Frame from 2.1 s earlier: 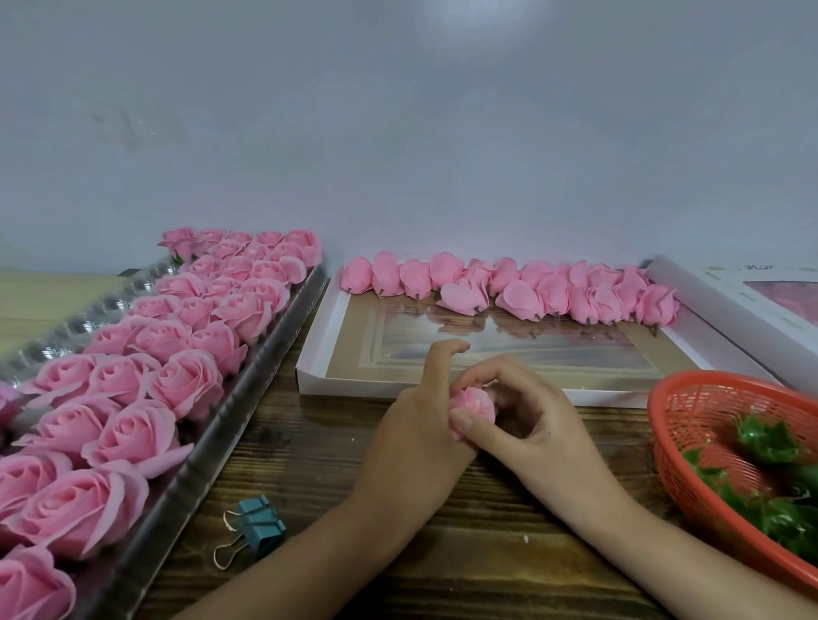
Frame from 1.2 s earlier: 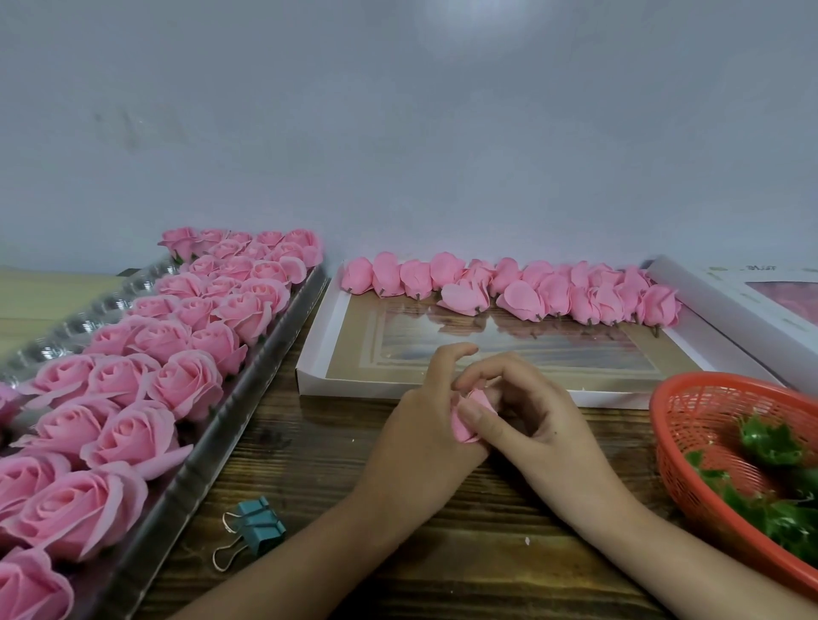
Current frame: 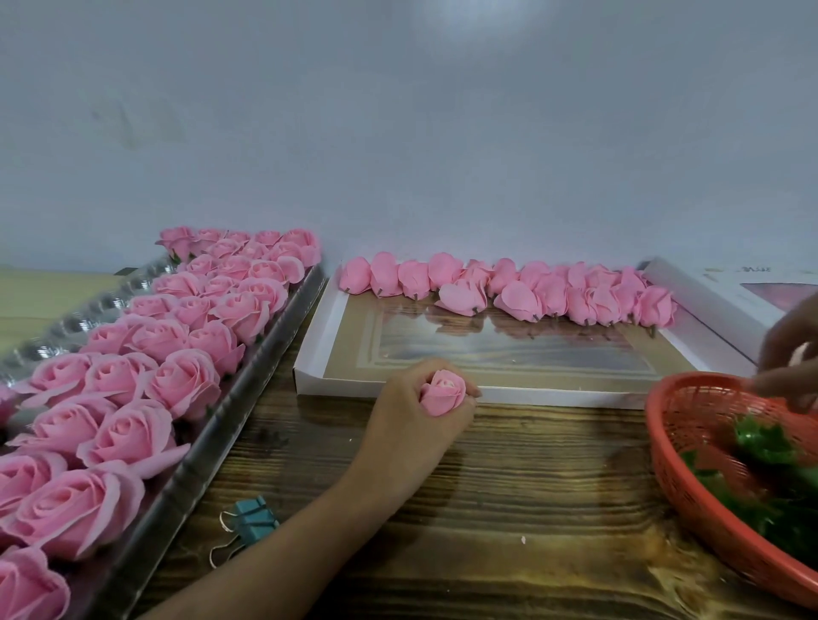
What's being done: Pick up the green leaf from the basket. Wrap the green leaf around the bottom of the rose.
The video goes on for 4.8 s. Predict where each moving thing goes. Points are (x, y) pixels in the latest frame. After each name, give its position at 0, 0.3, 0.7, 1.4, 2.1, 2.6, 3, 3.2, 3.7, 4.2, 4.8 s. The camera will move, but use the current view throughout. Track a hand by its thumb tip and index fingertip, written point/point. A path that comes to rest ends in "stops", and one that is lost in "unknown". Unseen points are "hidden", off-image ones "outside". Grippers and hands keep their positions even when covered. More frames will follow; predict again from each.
pink foam rose: (442, 392) (441, 392) (443, 392) (442, 392) (436, 385) (423, 377) (403, 362) (422, 373) (441, 386) stops
green plastic leaf calyx: (764, 440) (762, 455) (701, 424) (752, 429) (673, 271) (439, 518) (436, 456) (442, 449) (460, 434) (460, 420) (465, 416)
left hand: (478, 398)/(483, 390) (477, 396)/(481, 391) (476, 399)/(480, 392) (476, 399)/(482, 396) (472, 380)/(483, 387) (459, 361)/(452, 401) (444, 346)/(443, 381) (458, 357)/(461, 389) (470, 369)/(496, 386) (471, 369)/(500, 367) (480, 365)/(504, 360)
right hand: (754, 420)/(794, 413) (749, 464)/(753, 415) (720, 463)/(708, 429) (730, 422)/(758, 420) (660, 287)/(643, 270) (406, 562)/(422, 505) (409, 490)/(429, 451) (416, 487)/(427, 435) (426, 460)/(424, 414) (437, 443)/(430, 409) (448, 433)/(433, 399)

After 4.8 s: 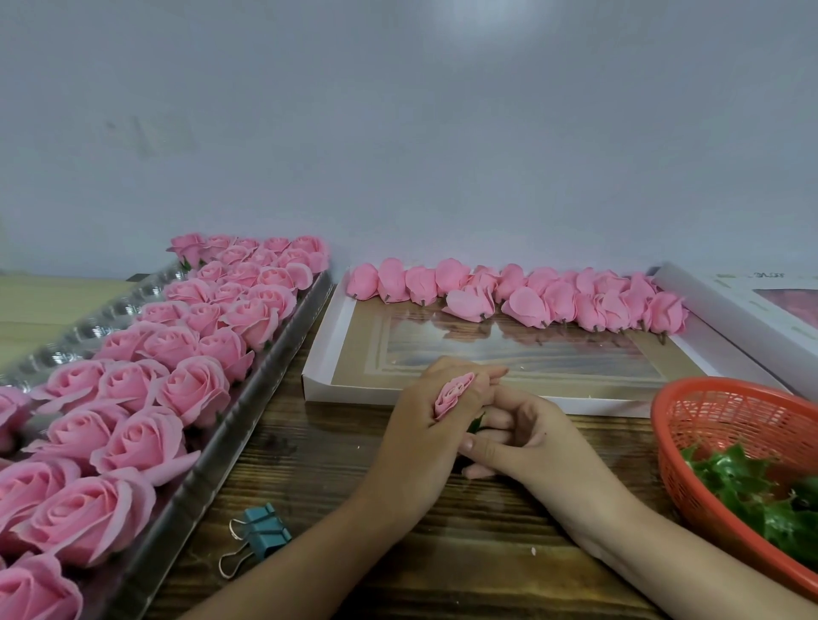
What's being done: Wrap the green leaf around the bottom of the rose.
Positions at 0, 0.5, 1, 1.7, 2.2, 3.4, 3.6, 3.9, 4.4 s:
pink foam rose: (452, 395) (458, 398) (446, 389) (451, 394) (459, 395) (487, 381) (469, 397) (466, 402) (459, 406)
green plastic leaf calyx: (474, 426) (470, 425) (466, 424) (469, 421) hidden (465, 410) hidden hidden hidden
left hand: (489, 374)/(513, 369) (492, 383)/(517, 369) (477, 375)/(500, 371) (468, 369)/(503, 358) (487, 383)/(513, 368) (514, 422)/(501, 395) (499, 421)/(495, 398) (502, 437)/(501, 418) (508, 415)/(495, 407)
right hand: (456, 442)/(441, 407) (452, 442)/(444, 403) (448, 443)/(446, 400) (445, 451)/(442, 397) (447, 445)/(449, 415) (466, 403)/(471, 377) (458, 424)/(459, 397) (467, 437)/(453, 398) (490, 394)/(466, 392)

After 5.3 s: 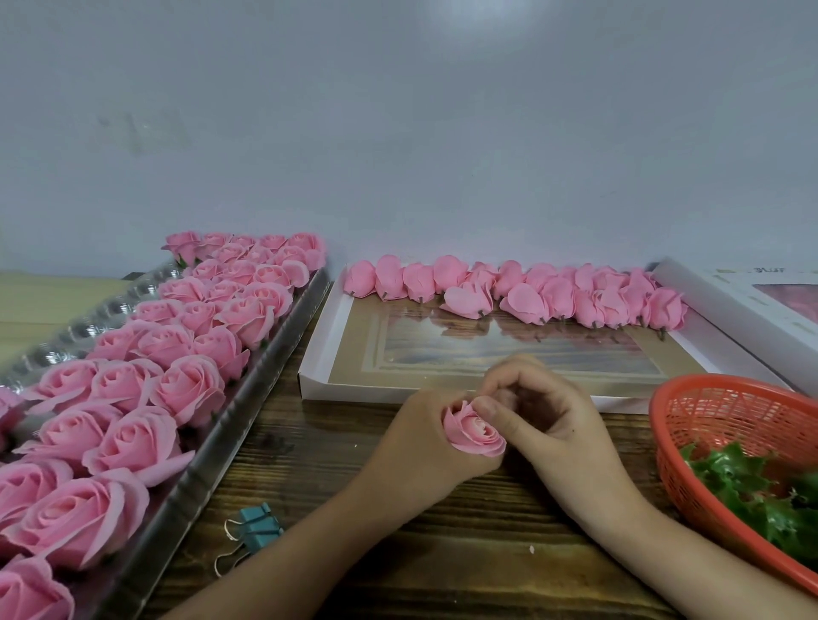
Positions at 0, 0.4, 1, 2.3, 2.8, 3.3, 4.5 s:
pink foam rose: (473, 430) (485, 450) (464, 412) (465, 409) (458, 402) (446, 392) (455, 404)
left hand: (506, 446)/(501, 441) (521, 467)/(506, 472) (459, 430)/(472, 421) (496, 425)/(483, 424) (475, 405)/(477, 436) (483, 404)/(480, 421) (493, 407)/(482, 407)
right hand: (467, 409)/(477, 411) (473, 405)/(481, 419) (451, 422)/(468, 419) (462, 410)/(459, 415) (465, 402)/(465, 414) (462, 416)/(451, 429) (485, 392)/(488, 430)

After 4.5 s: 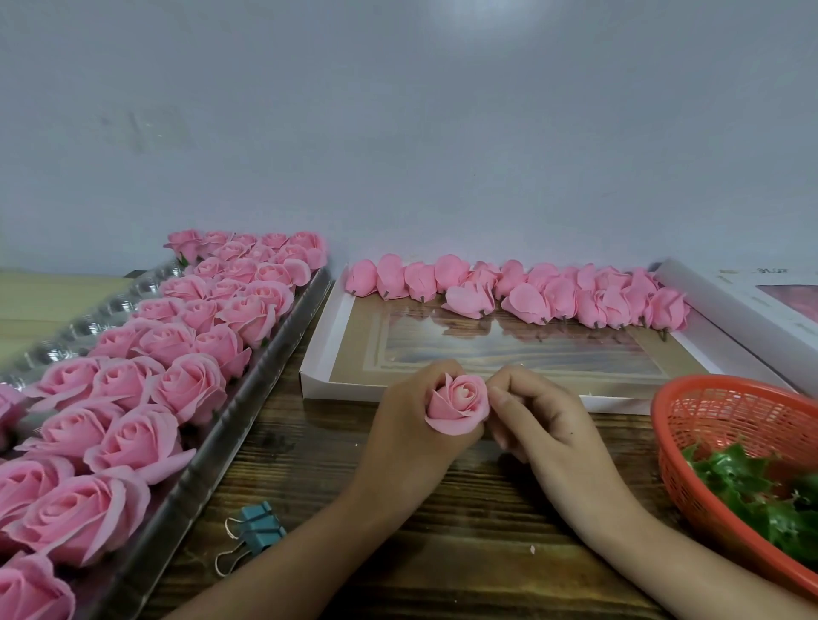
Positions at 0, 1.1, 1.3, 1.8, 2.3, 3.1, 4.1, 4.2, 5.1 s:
pink foam rose: (456, 403) (473, 420) (475, 422) (471, 427) (479, 434) (485, 438) (472, 425) (473, 426) (474, 416)
left hand: (494, 406)/(483, 406) (512, 436)/(502, 426) (522, 438)/(509, 414) (518, 445)/(504, 428) (528, 457)/(513, 440) (538, 465)/(531, 446) (475, 423)/(478, 411) (492, 421)/(491, 417) (501, 417)/(507, 438)
right hand: (487, 391)/(489, 429) (487, 382)/(487, 405) (483, 387)/(486, 410) (470, 397)/(483, 412) (482, 395)/(490, 410) (479, 397)/(497, 406) (463, 411)/(462, 408) (461, 412)/(459, 406) (455, 418)/(476, 420)

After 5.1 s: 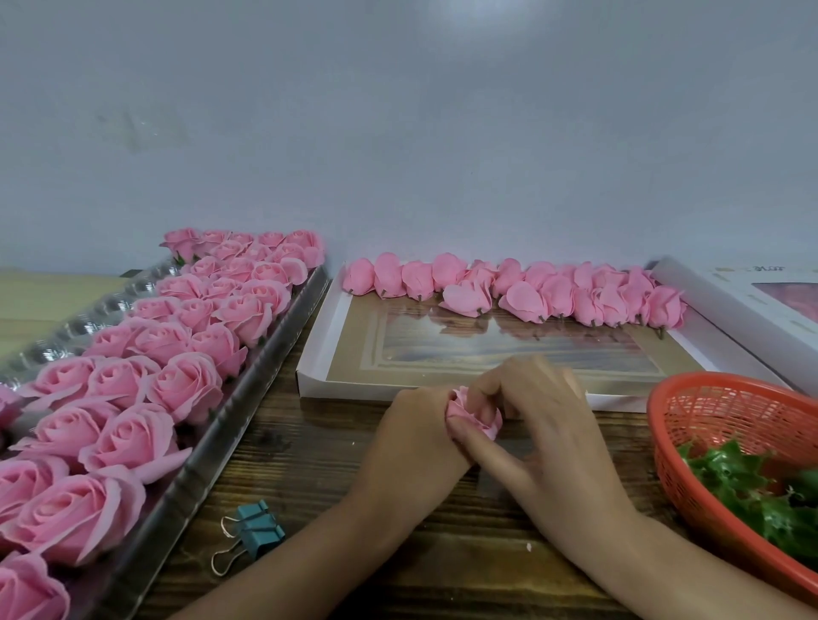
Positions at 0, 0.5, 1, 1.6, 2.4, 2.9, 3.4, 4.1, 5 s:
pink foam rose: (470, 414) (468, 412) (455, 402) (441, 389) stops
left hand: (498, 415)/(503, 435) (485, 418)/(480, 444) (468, 426)/(478, 424) (467, 404)/(464, 416) (477, 442)/(469, 423) (477, 403)/(475, 414) (464, 402)/(460, 433) (449, 418)/(461, 394) (464, 411)/(458, 395)
right hand: (452, 416)/(473, 418) (460, 398)/(470, 409) (470, 393)/(451, 402) (475, 407)/(478, 446) (445, 427)/(452, 420) (467, 400)/(461, 420) (462, 409)/(453, 428) (447, 428)/(460, 452) (457, 418)/(444, 430)

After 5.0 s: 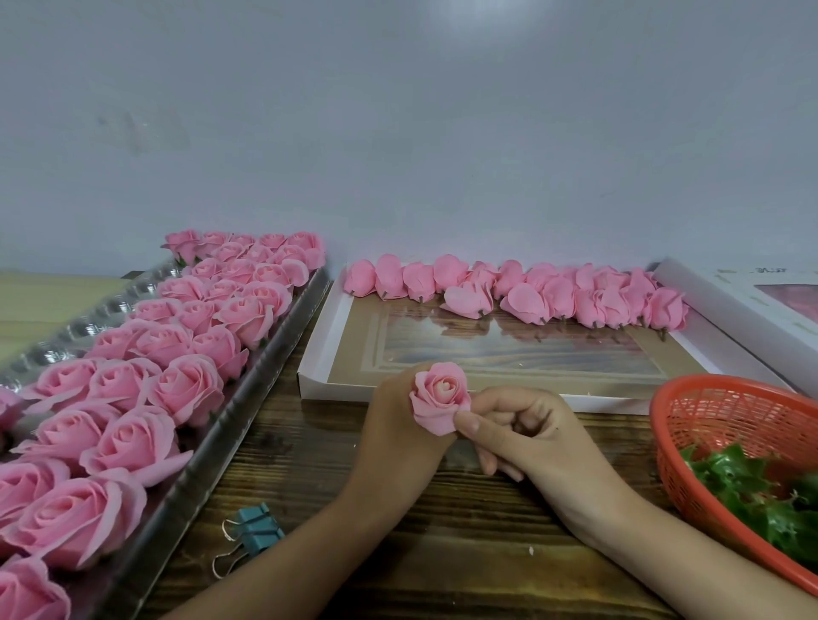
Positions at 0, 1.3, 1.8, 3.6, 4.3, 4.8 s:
pink foam rose: (440, 398) (461, 415) (463, 422) (454, 406) (463, 416) (465, 419)
left hand: (465, 414)/(459, 398) (490, 413)/(485, 425) (484, 423)/(491, 416) (453, 425)/(474, 408) (485, 417)/(484, 454) (485, 425)/(485, 444)
right hand: (458, 422)/(445, 433) (487, 389)/(482, 426) (478, 394)/(475, 402) (450, 429)/(457, 408) (459, 399)/(459, 414) (473, 396)/(470, 410)

